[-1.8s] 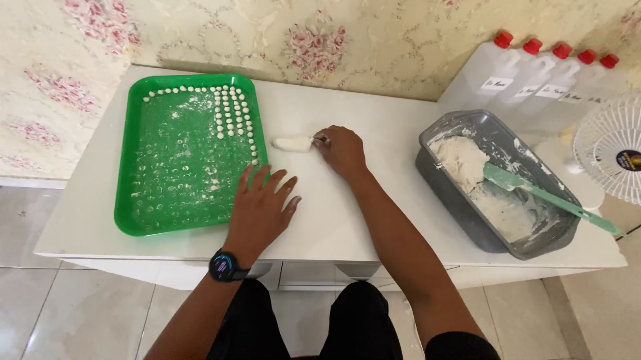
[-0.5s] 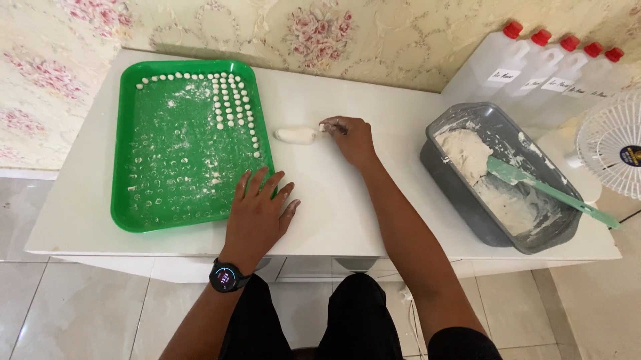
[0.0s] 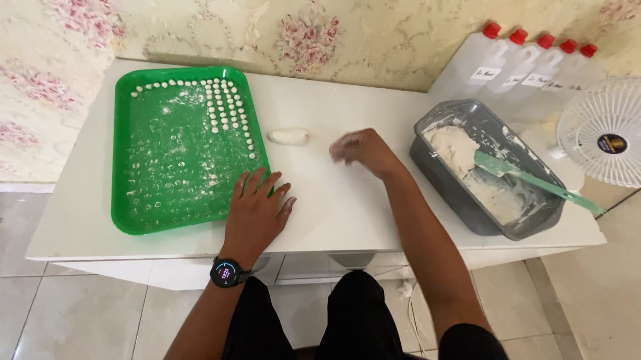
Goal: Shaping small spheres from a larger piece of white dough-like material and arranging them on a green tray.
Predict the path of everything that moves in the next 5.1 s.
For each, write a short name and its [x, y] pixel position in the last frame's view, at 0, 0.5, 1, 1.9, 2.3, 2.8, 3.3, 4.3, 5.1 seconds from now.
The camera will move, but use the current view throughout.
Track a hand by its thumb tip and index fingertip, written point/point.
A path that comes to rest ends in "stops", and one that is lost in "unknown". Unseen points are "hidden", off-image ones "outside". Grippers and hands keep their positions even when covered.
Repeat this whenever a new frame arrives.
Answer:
small white dough ball: [337, 155] [338, 181] [341, 188] hidden hidden [347, 189] [335, 193] hidden hidden
left hand: [293, 198]/[288, 188] [292, 198]/[286, 190] [291, 198]/[285, 190] [288, 197]/[286, 189] [287, 198]/[286, 190] [286, 198]/[286, 189] [282, 191]/[283, 183] [274, 197]/[282, 181] [271, 197]/[280, 179]
right hand: [333, 154]/[331, 148] [343, 187]/[334, 179] [348, 190]/[339, 184] [355, 191]/[341, 185] [361, 199]/[347, 190] [317, 185]/[313, 156] [312, 204]/[304, 173] [324, 195]/[315, 164] [307, 207]/[293, 178]

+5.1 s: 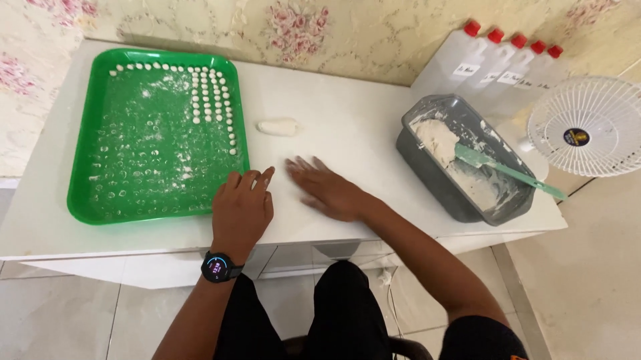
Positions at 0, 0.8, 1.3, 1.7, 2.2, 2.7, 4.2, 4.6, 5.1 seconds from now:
small white dough ball: hidden hidden [299, 159] [213, 120] [217, 125] stops
small white dough ball: hidden hidden hidden hidden hidden hidden hidden [300, 126] [328, 122]
left hand: [263, 189]/[272, 171] [236, 198]/[255, 178] [30, 194]/[39, 160] [32, 194]/[47, 162] [39, 194]/[49, 164] [39, 193]/[49, 163] [249, 205]/[252, 185] stops
right hand: [299, 199]/[284, 170] [336, 179]/[324, 167] [297, 163]/[295, 154] [217, 120]/[211, 113] [222, 126]/[215, 122] [222, 122]/[214, 115] [306, 132]/[303, 127] [301, 129]/[301, 123] [334, 112]/[327, 120]

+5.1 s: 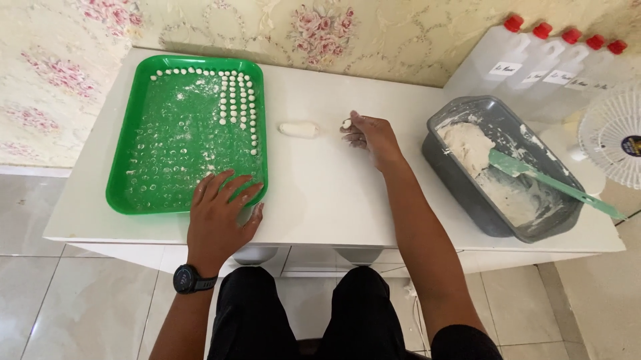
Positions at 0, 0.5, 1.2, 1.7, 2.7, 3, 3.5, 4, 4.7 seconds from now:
small white dough ball: [347, 124] [348, 170] hidden hidden hidden hidden hidden hidden [383, 193]
right hand: [353, 114]/[346, 122] [354, 171]/[344, 166] [324, 166]/[329, 138] [313, 182]/[312, 148] [335, 188]/[330, 156] [301, 193]/[291, 159] [319, 189]/[312, 156] [321, 182]/[315, 151] [367, 162]/[353, 156]

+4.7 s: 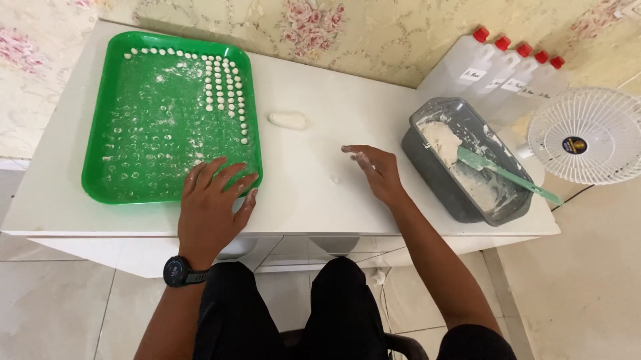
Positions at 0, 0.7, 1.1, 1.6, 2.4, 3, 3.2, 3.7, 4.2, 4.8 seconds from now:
small white dough ball: [335, 179] [335, 179] [335, 179] [335, 179] [335, 179] [335, 179] [335, 179] [358, 176] [223, 109] [222, 113]
left hand: [252, 189]/[254, 179] [253, 189]/[254, 176] [252, 189]/[254, 175] [260, 189]/[264, 176] [262, 189]/[264, 176] [258, 190]/[262, 176] [258, 191]/[262, 177] [99, 155]/[100, 141] [88, 149]/[95, 140] [93, 153]/[96, 139]
right hand: [360, 154]/[345, 148] [313, 172]/[305, 143] [319, 171]/[314, 141] [314, 178]/[307, 145] [317, 176]/[313, 144] [402, 133]/[376, 129] [374, 175]/[374, 164] [359, 178]/[356, 171] [227, 115]/[228, 108] [223, 113]/[226, 112]

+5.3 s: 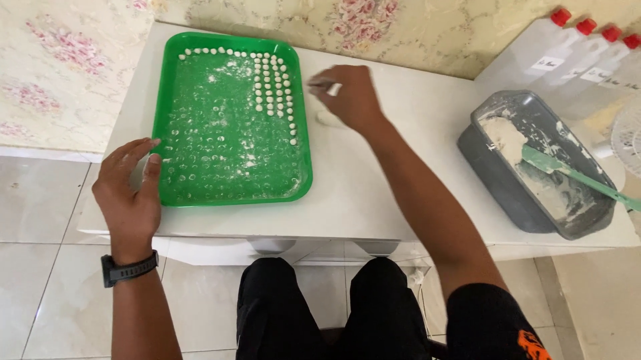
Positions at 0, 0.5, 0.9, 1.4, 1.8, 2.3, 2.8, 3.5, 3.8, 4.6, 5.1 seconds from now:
small white dough ball: hidden hidden [384, 120] [404, 113] [412, 115] [429, 185] [426, 190] [427, 187] [430, 197] stops
left hand: [152, 155]/[158, 143] [280, 194]/[282, 179] [321, 199]/[317, 179] [318, 198]/[316, 179] [316, 197]/[312, 180] [313, 198]/[311, 183] [313, 197]/[309, 184] [312, 197]/[307, 184] stops
right hand: [307, 88]/[308, 82] [362, 128]/[361, 113] [360, 125]/[357, 117] [382, 111]/[375, 110] [386, 108]/[379, 112] [400, 183]/[396, 173] [408, 186]/[401, 178] [416, 192]/[406, 183] [411, 150]/[405, 141] [381, 194]/[372, 158] [384, 187]/[377, 154]

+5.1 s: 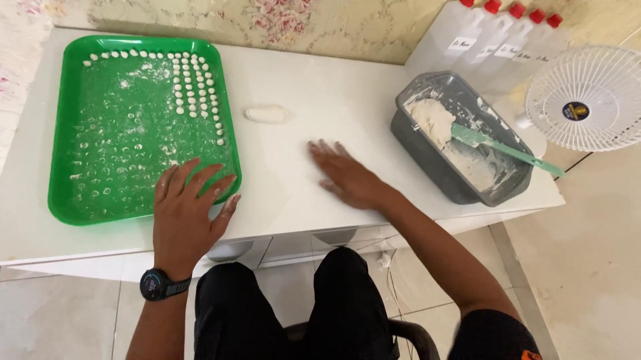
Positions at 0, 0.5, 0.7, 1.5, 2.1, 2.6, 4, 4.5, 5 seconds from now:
small white dough ball: [336, 184] [336, 184] [336, 184] [336, 184] [329, 196] [172, 122] [182, 121] stops
left hand: [236, 196]/[232, 180] [236, 197]/[232, 180] [235, 196]/[231, 180] [235, 195]/[230, 180] [39, 182]/[45, 162] [39, 181]/[43, 168] [48, 178]/[56, 166] [148, 199]/[134, 177] [229, 197]/[219, 178]
right hand: [316, 180]/[306, 148] [317, 167]/[309, 136] [286, 180]/[275, 148] [359, 139]/[347, 133] [335, 193]/[330, 190] [188, 121]/[182, 113] [218, 94]/[210, 84] [293, 122]/[293, 109] [298, 109]/[293, 105]

